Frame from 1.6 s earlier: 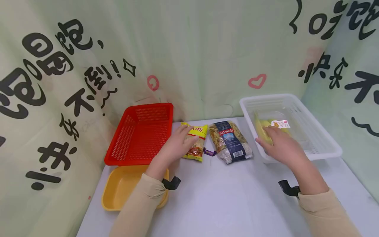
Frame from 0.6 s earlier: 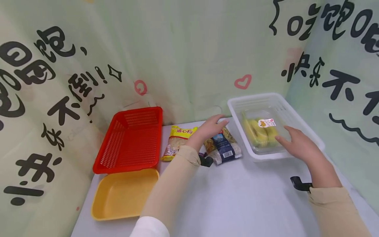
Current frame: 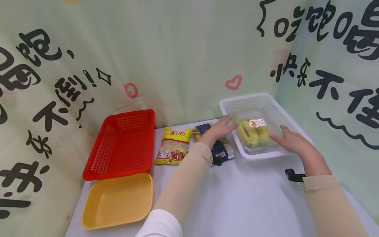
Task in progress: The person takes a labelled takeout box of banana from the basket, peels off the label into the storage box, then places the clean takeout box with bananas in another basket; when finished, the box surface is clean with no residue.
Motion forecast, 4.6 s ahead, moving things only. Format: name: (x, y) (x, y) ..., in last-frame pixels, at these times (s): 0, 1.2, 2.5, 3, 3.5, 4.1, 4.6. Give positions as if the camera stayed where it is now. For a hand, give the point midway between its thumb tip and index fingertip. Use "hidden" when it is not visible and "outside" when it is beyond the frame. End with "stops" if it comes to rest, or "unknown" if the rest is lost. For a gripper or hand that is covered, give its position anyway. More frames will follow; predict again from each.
clear plastic box of bananas: (253, 130) (255, 129) (254, 121) (245, 121) (236, 127) (224, 137) (219, 144)
white banana sticker label: (258, 122) (258, 122) (257, 112) (247, 112) (237, 119) (223, 129) (219, 136)
left hand: (239, 119) (246, 123) (232, 103) (224, 103) (216, 107) (201, 115) (197, 120)
right hand: (279, 129) (280, 127) (281, 119) (272, 120) (259, 116) (241, 107) (230, 109)

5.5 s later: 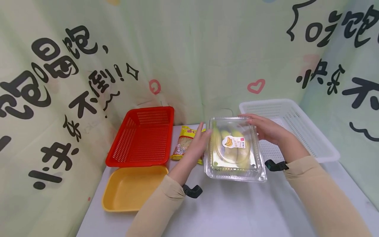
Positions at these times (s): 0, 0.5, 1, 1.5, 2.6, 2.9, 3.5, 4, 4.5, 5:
clear plastic box of bananas: (234, 148) (234, 146) (231, 144) (225, 147) (218, 154) (218, 155) (220, 150) (218, 146) (216, 147) (215, 146)
white banana sticker label: (233, 142) (235, 139) (232, 138) (226, 140) (219, 146) (219, 147) (220, 143) (218, 140) (216, 141) (214, 141)
left hand: (211, 125) (208, 144) (213, 147) (205, 148) (197, 152) (196, 151) (189, 144) (188, 141) (187, 140) (188, 137)
right hand: (246, 119) (249, 117) (249, 117) (247, 121) (227, 122) (229, 123) (237, 122) (242, 122) (243, 126) (244, 128)

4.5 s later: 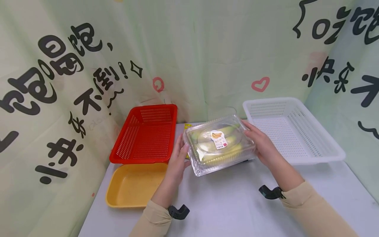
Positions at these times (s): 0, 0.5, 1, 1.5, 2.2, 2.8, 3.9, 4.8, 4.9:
clear plastic box of bananas: (219, 145) (218, 144) (215, 144) (215, 147) (214, 153) (217, 165) (217, 180) stops
white banana sticker label: (219, 139) (217, 139) (215, 140) (212, 143) (210, 149) (213, 161) (214, 175) stops
left hand: (190, 138) (191, 135) (193, 135) (190, 137) (189, 142) (193, 153) (194, 163) stops
right hand: (247, 124) (247, 127) (247, 130) (245, 131) (242, 134) (242, 145) (240, 158) stops

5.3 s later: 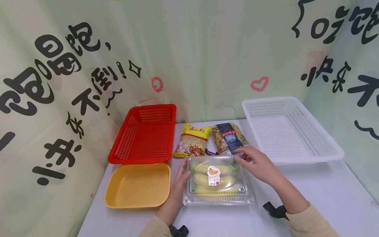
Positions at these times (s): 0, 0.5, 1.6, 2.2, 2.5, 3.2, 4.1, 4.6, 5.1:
white banana sticker label: (214, 175) (214, 175) (212, 175) (211, 173) (211, 172) (211, 170) (212, 170) (214, 169) (215, 167)
right hand: (238, 156) (223, 174) (221, 176) (218, 174) (218, 173) (217, 169) (219, 166) (219, 165) (220, 162)

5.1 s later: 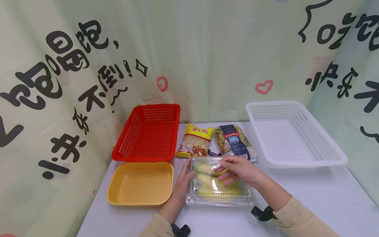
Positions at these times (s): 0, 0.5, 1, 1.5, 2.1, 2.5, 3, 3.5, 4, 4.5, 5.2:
white banana sticker label: (218, 168) (220, 167) (218, 167) (219, 167) (221, 157) (218, 163) (220, 165) (220, 165) (218, 159) stops

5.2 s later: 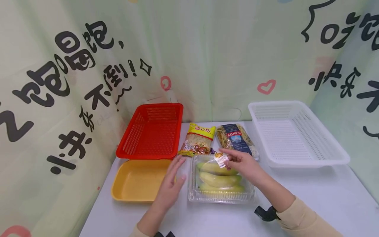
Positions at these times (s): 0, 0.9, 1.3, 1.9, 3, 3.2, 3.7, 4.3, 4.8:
white banana sticker label: (221, 159) (221, 159) (221, 159) (221, 159) (215, 153) (207, 150) (186, 149) (159, 161) (145, 163)
yellow plastic storage tray: (144, 180) (144, 180) (144, 180) (152, 180) (157, 181) stops
left hand: (188, 164) (128, 165) (129, 164) (136, 164) (140, 164) stops
right hand: (226, 155) (226, 154) (226, 155) (226, 155) (218, 149) (210, 146) (190, 146) (164, 158) (151, 160)

